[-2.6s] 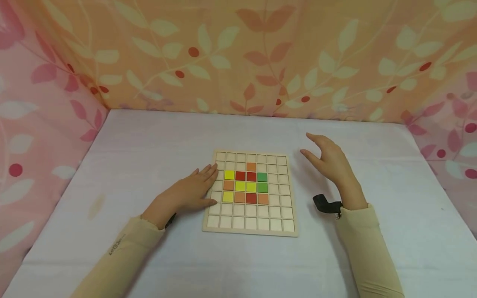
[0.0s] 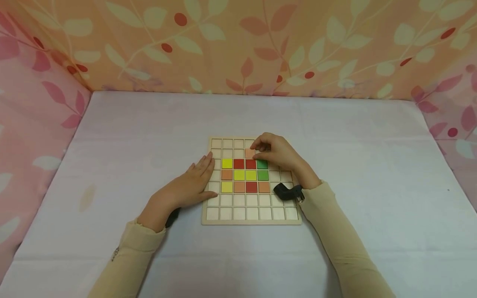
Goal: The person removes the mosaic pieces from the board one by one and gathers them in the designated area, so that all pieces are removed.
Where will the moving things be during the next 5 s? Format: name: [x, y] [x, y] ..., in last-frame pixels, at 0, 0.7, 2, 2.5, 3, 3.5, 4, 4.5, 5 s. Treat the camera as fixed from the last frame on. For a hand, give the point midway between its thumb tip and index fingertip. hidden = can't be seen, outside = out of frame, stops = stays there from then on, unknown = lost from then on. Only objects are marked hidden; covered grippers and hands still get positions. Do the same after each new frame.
orange square tile: [250, 154] [251, 154] [253, 152] [261, 152] [278, 152] [300, 151] [308, 152] stops
right hand: [251, 153] [251, 153] [254, 152] [263, 152] [280, 153] [302, 152] [310, 152] stops

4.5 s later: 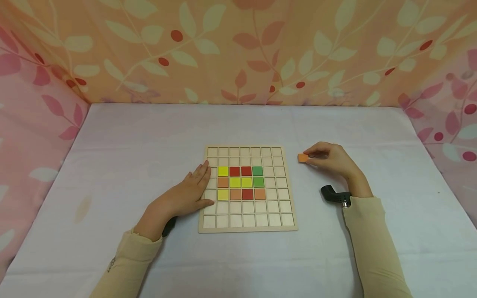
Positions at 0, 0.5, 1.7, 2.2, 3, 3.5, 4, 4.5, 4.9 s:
right hand: [306, 157] [305, 158] [306, 157] [307, 155] [308, 149] [301, 149] [271, 152] [246, 156] [236, 161]

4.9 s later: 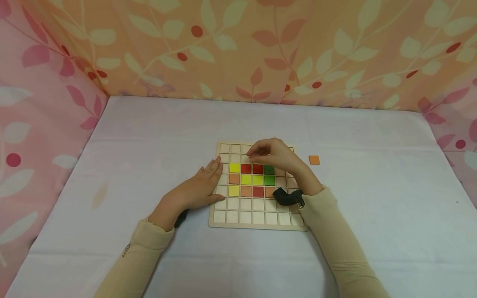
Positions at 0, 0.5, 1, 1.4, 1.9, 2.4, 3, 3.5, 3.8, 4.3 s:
yellow square tile: [235, 168] [235, 168] [235, 168] [235, 167] [235, 168] [235, 168] [237, 167] [246, 166] [253, 166] [263, 169]
right hand: [248, 159] [239, 161] [236, 164] [235, 165] [235, 166] [234, 165] [237, 163] [246, 162] [253, 162] [263, 165]

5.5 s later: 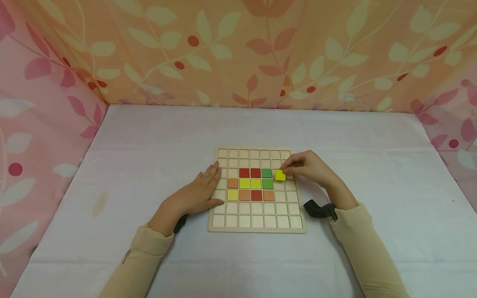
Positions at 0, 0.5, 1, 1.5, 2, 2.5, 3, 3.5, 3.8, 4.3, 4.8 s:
yellow square tile: [280, 175] [293, 175] [303, 175] stops
right hand: [282, 171] [294, 171] [304, 171] [305, 171] [304, 171] [305, 171] [305, 170] [304, 170] [299, 168] [278, 164] [256, 164]

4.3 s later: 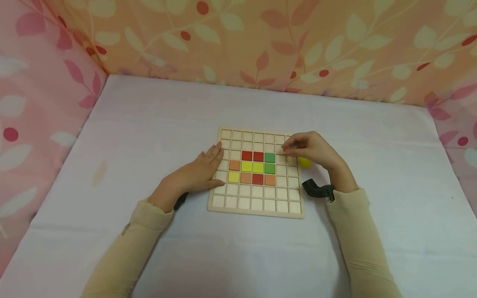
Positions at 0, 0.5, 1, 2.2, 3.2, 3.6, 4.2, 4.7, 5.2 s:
right hand: [283, 151] [262, 150] [251, 154] [247, 154] [248, 153] [248, 153] [248, 154] [248, 154] [253, 154]

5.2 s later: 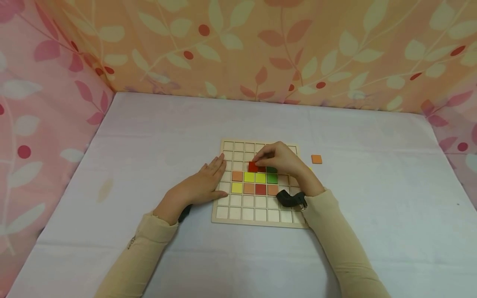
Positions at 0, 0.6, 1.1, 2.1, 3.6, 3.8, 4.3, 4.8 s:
red square tile: [253, 167] [261, 168] [266, 171] [285, 178] [319, 172] stops
right hand: [254, 163] [262, 165] [267, 168] [288, 176] [323, 170] stops

